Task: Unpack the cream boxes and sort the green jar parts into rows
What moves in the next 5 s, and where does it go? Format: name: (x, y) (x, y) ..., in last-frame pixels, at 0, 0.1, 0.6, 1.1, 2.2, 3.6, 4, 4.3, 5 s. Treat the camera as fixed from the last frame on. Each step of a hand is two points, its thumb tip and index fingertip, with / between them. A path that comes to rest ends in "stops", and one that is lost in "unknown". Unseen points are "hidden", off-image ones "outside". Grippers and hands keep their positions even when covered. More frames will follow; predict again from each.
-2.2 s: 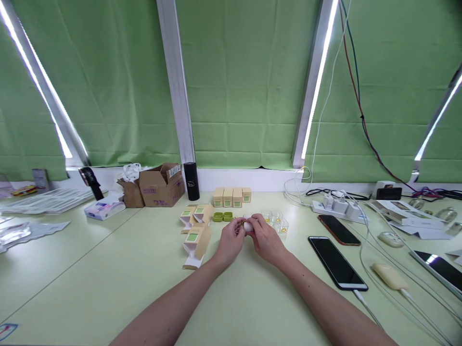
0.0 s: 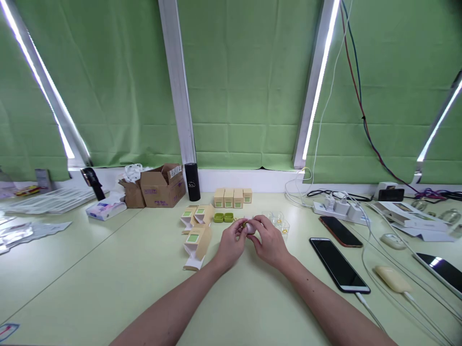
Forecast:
white inner jar cup: (250, 228) (251, 229) (249, 228) (248, 227) (252, 224) (264, 218) (262, 220) (260, 222) (258, 224)
left hand: (248, 228)/(249, 221) (249, 229)/(250, 221) (248, 229)/(251, 222) (246, 228)/(251, 223) (251, 231)/(250, 221) (242, 226)/(239, 215) stops
right hand: (252, 233)/(247, 221) (252, 233)/(247, 222) (252, 232)/(245, 223) (254, 234)/(243, 223) (253, 227)/(250, 223) (261, 218)/(262, 211) (261, 223)/(264, 212) (266, 228)/(258, 221) (266, 229)/(257, 223)

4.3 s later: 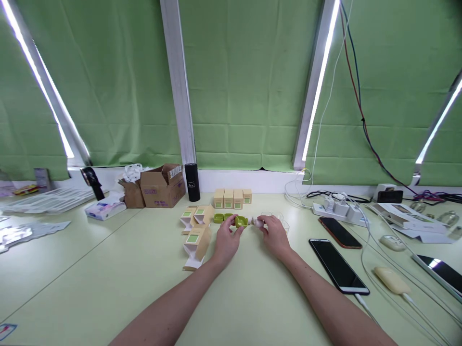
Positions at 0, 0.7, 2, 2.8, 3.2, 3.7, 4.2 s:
green jar shell: (242, 222) (242, 222) (251, 225) stops
small yellow clip: hidden hidden hidden (255, 227) (259, 227) (248, 225) (245, 227)
left hand: (241, 226)/(238, 216) (242, 227)/(238, 216) (255, 231)/(246, 224) (248, 225)/(244, 224) (248, 225)/(244, 224) (246, 228)/(246, 222) (246, 228)/(247, 225)
right hand: (265, 228)/(257, 222) (266, 229)/(257, 224) (253, 232)/(253, 220) stops

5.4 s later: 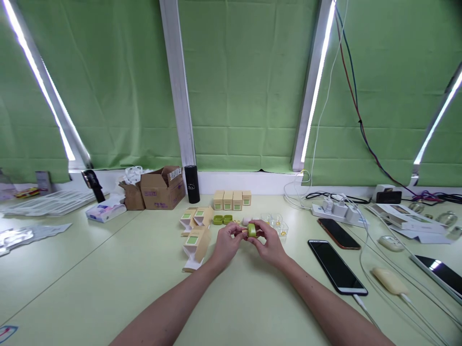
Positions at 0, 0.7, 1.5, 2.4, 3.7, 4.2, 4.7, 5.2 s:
green jar shell: (252, 230) (249, 227) (247, 230) (249, 232) (247, 228) (236, 219) (226, 210) (227, 210)
small yellow clip: hidden hidden hidden hidden (248, 229) (247, 226) (238, 224) (238, 227)
left hand: (246, 232)/(246, 235) (247, 236)/(245, 220) (247, 238)/(248, 224) (249, 237)/(251, 225) (247, 234)/(249, 223) (236, 225)/(234, 213) (226, 216)/(221, 206) (227, 216)/(226, 213)
right hand: (250, 237)/(248, 224) (255, 234)/(249, 219) (256, 231)/(249, 228) (256, 230)/(251, 234) (254, 230)/(249, 234) (253, 230)/(249, 233) (244, 228)/(241, 230) (244, 230)/(241, 231)

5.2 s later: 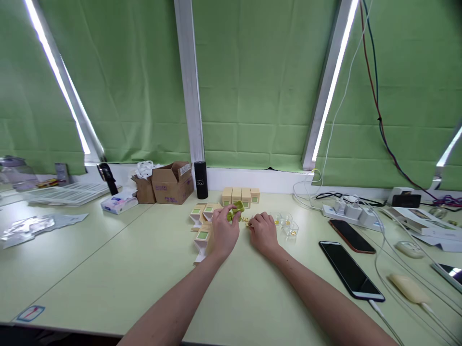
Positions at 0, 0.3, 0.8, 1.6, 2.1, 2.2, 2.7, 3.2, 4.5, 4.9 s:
green jar shell: (238, 207) (240, 210) (245, 212) (238, 225) stops
left hand: (238, 212)/(236, 209) (239, 208)/(238, 216) (243, 213)/(242, 218) (233, 228)/(233, 235) (235, 226)/(236, 232) (235, 226)/(236, 232) (241, 225)/(243, 233) (247, 236)/(245, 244) (255, 249)/(253, 254) (255, 248)/(253, 252)
right hand: (253, 227)/(250, 228) (255, 245)/(251, 245) (255, 247)/(250, 248) (255, 247)/(251, 248) (254, 247)/(251, 248) (254, 247)/(251, 248) (254, 247)/(250, 247) (258, 233)/(254, 234) (258, 200)/(253, 191) (259, 196)/(257, 190)

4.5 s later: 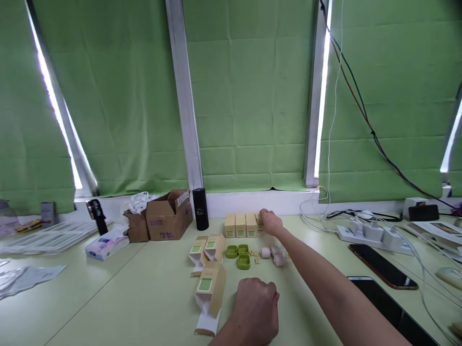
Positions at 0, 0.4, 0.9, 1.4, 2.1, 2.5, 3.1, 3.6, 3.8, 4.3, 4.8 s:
tan cream box with green label: (260, 221) (261, 222) (265, 241) (266, 280) (268, 282) (268, 281) (266, 276) (267, 276) (267, 276) (269, 268) (269, 268)
left hand: (275, 298)/(272, 305) (274, 297)/(271, 303) (256, 268)/(259, 261) (261, 267)/(260, 257) (258, 264)/(258, 258) (255, 263)/(256, 257) (247, 279)/(252, 258) (266, 291)/(261, 262) (269, 287)/(262, 264) (265, 277)/(266, 262) (262, 277)/(269, 268)
right hand: (266, 226)/(260, 216) (268, 222)/(264, 215) (272, 244)/(271, 228) (275, 294)/(269, 261) (281, 287)/(274, 260) (284, 279)/(278, 259) (287, 271)/(280, 259) (287, 270)/(281, 262) (287, 269)/(281, 261) (288, 265)/(285, 254) (289, 280)/(287, 261)

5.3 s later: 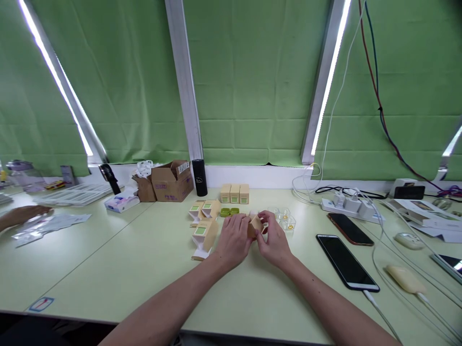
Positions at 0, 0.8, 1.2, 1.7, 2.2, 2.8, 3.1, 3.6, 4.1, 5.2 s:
tan cream box with green label: (253, 227) (253, 228) (252, 225) (253, 225) (254, 225) (252, 225) (250, 226) (251, 227) (251, 225) (241, 209)
green cream jar: hidden hidden hidden hidden (251, 226) (252, 226) (252, 226) (254, 227) (256, 224) (262, 228)
left hand: (250, 235)/(253, 222) (251, 238)/(251, 223) (251, 236)/(249, 220) (252, 235)/(254, 221) (250, 236)/(253, 214) (250, 235)/(252, 214) (249, 235)/(249, 213) (249, 235)/(253, 216) (248, 234)/(254, 214) (242, 217)/(232, 200)
right hand: (257, 231)/(259, 216) (258, 229)/(260, 215) (267, 216)/(268, 209) (276, 221)/(263, 208) (274, 223)/(259, 210) (266, 226)/(259, 218) (263, 233)/(254, 222) (258, 227)/(257, 229) (259, 222)/(260, 227) (265, 218)/(266, 224)

